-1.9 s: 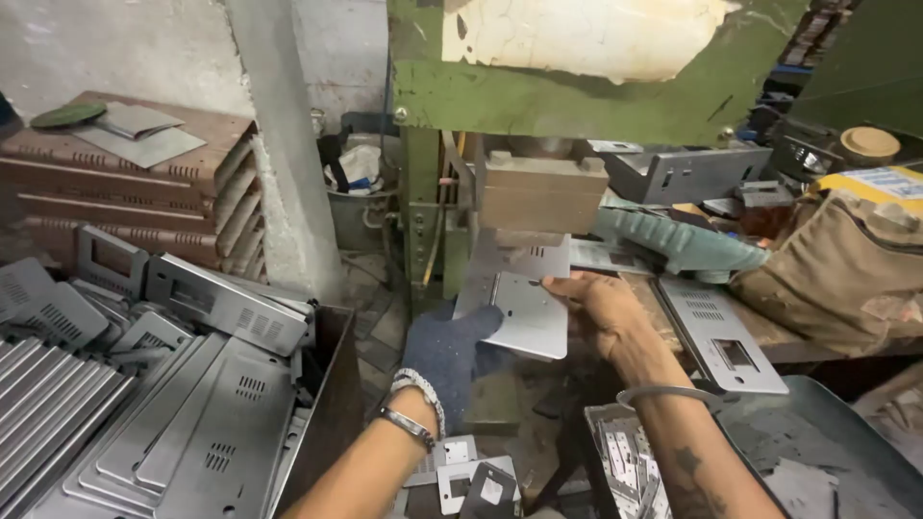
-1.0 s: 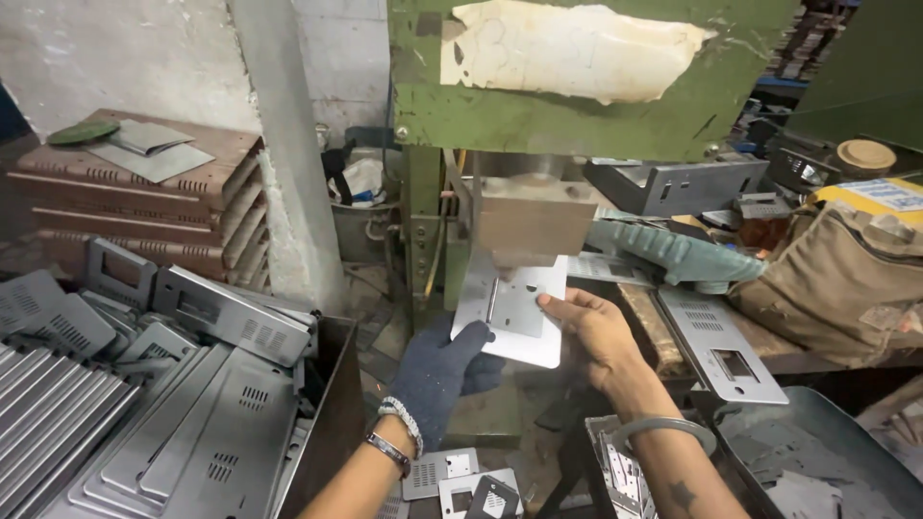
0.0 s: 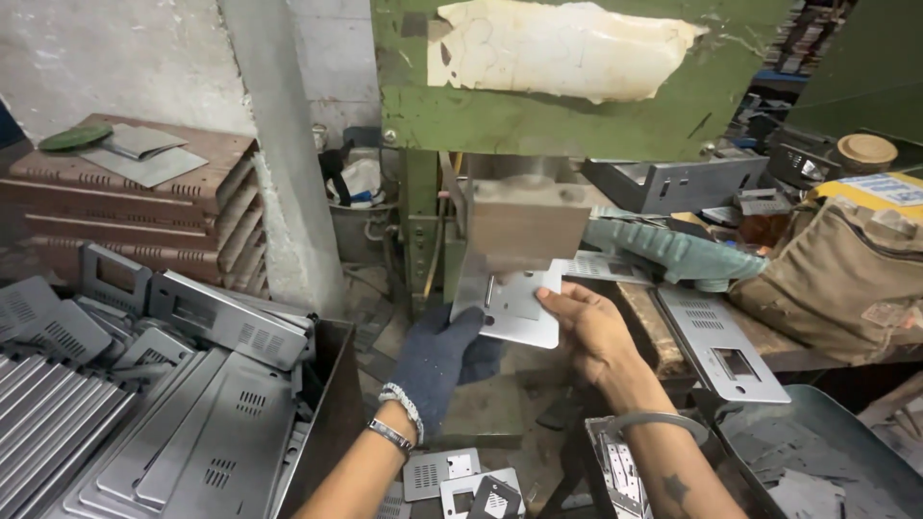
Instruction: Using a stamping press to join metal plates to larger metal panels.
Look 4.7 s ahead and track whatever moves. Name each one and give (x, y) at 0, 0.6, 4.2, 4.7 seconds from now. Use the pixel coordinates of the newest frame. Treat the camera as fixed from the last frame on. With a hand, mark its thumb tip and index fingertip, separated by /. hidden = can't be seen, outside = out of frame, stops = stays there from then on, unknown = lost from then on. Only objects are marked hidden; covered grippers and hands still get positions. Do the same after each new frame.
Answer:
vented metal panel: hidden hidden (386, 371) (415, 394)
left hand: (475, 315)/(486, 317) (478, 306)/(488, 308) (376, 412)/(389, 384) (406, 436)/(419, 410)
right hand: (542, 290)/(538, 290) (548, 288)/(550, 292) outside (527, 416)/(520, 397)

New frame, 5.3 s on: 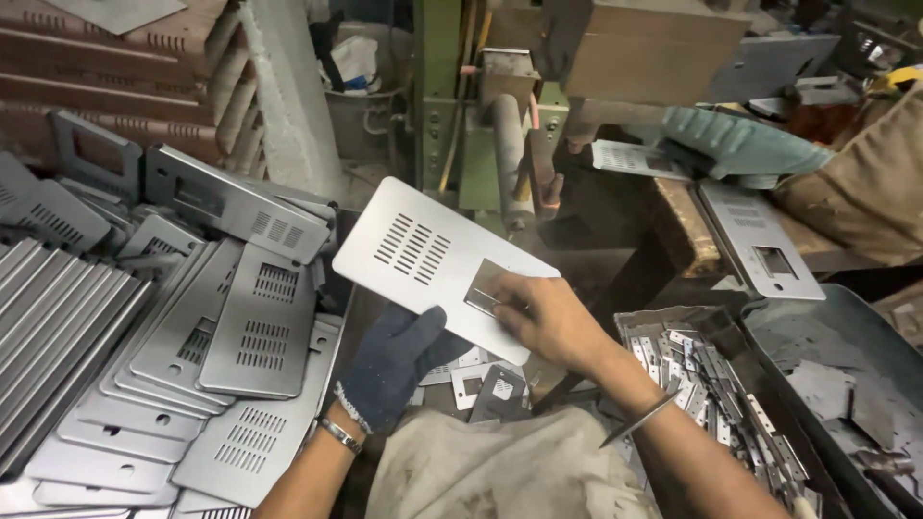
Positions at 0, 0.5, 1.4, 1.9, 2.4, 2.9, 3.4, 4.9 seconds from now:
vented metal panel: (444, 270) (425, 262) (428, 261) (428, 262) (426, 258) (453, 248) (491, 153) (502, 157)
small metal hinge: (486, 300) (472, 287) (472, 290) (473, 293) (475, 289) (507, 272) (544, 160) (562, 165)
left hand: (436, 314)/(447, 285) (414, 303)/(425, 273) (416, 304)/(425, 274) (418, 305)/(430, 277) (421, 304)/(431, 276) (469, 309)/(471, 289) (495, 173)/(501, 165) (453, 173)/(445, 165)
right hand: (499, 313)/(495, 294) (509, 310)/(506, 297) (510, 318)/(506, 311) (516, 314)/(509, 306) (517, 311)/(511, 300) (557, 293)/(546, 283) (596, 175)/(591, 175) (611, 180)/(599, 183)

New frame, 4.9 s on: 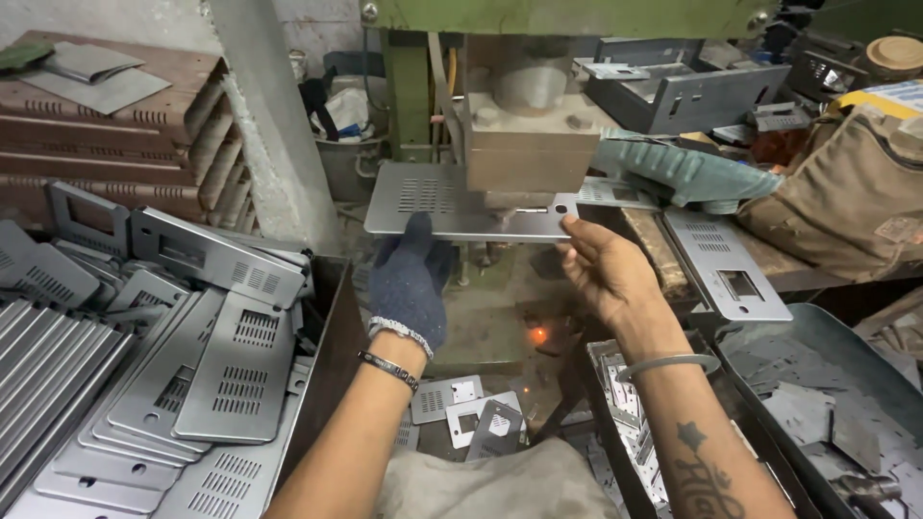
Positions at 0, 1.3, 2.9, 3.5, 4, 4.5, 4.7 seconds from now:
vented metal panel: (469, 205) (450, 202) hidden hidden (527, 335) (539, 316) (549, 312)
small square metal plate: hidden hidden (913, 395) (627, 356) (539, 384) (634, 415) (563, 384)
right hand: (573, 222)/(564, 224) (593, 253)/(574, 264) outside (656, 360)/(661, 343) (560, 386)/(563, 373) (620, 374)/(616, 363) (583, 378)/(588, 364)

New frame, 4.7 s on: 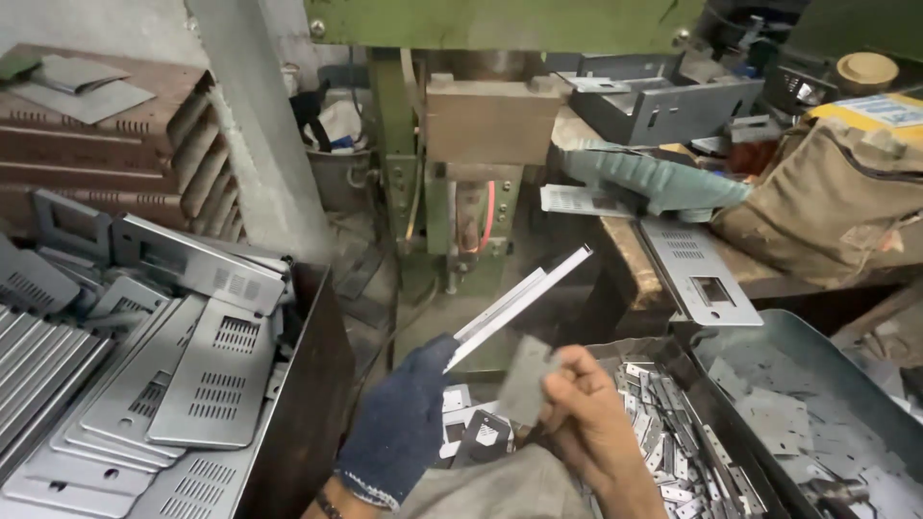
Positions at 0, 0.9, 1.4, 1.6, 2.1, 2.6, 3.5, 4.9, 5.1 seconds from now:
vented metal panel: (512, 307) (519, 308) (505, 306) (504, 307) (504, 306) (515, 292) (488, 216) stops
small metal hinge: hidden (480, 338) (468, 331) (468, 333) (468, 331) (476, 312) (460, 229) stops
small square metal plate: (529, 379) (508, 353) (498, 344) (497, 346) (495, 346) (503, 328) (492, 238) (492, 227) (489, 227)
left hand: (445, 369)/(448, 335) (468, 367)/(470, 349) (455, 361)/(462, 343) (455, 359)/(461, 341) (451, 358)/(459, 341) (460, 337)/(469, 317) (451, 252)/(458, 243) stops
right hand: (548, 373)/(555, 360) (530, 350)/(543, 351) (542, 330)/(546, 318) (540, 331)/(545, 318) (537, 332)/(543, 320) (549, 318)/(555, 309) (531, 224)/(539, 225) (531, 213)/(528, 211) (530, 215)/(529, 214)

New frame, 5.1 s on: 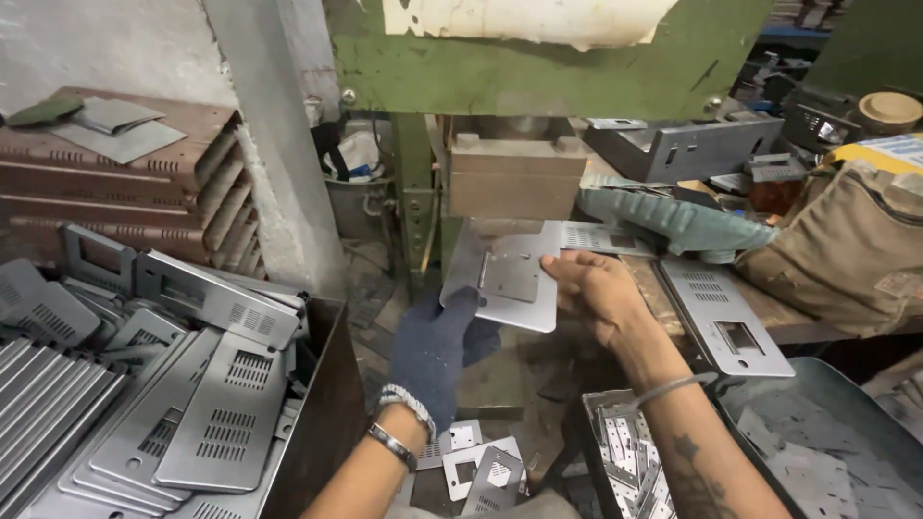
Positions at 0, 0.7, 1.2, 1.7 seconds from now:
small square metal plate: (511, 275) (514, 266) (519, 269) (513, 253)
left hand: (469, 296)/(479, 293) (466, 283)/(471, 277) (471, 271)/(477, 265) (470, 271)/(479, 267)

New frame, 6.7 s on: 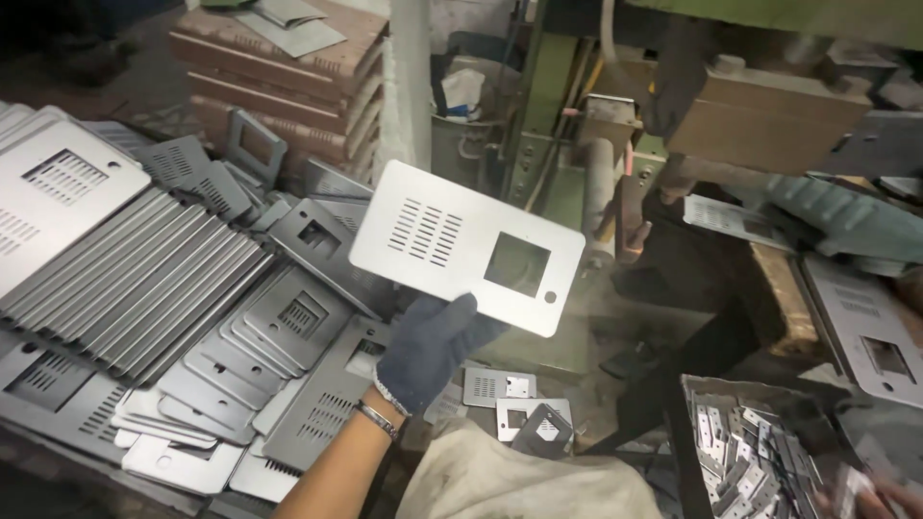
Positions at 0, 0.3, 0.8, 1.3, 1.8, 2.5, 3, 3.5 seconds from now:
vented metal panel: (467, 248) (482, 280) (495, 286) (489, 282) (489, 282) (489, 279) (553, 253) (613, 191)
small metal hinge: hidden (654, 346) (528, 325) (529, 315) (528, 314) (531, 312) (599, 289) (658, 208)
left hand: (465, 298)/(484, 276) (482, 328)/(493, 298) (491, 338)/(506, 324) (482, 330)/(492, 305) (473, 323)/(486, 294) (477, 316)/(489, 282) (535, 288)/(552, 273) (598, 204)/(608, 209)
right hand: (862, 479)/(855, 459) (671, 358)/(666, 331) (542, 339)/(539, 322) (582, 336)/(594, 323) (564, 352)/(561, 344) (568, 350)/(562, 339) (644, 336)/(635, 324) (700, 246)/(694, 243)

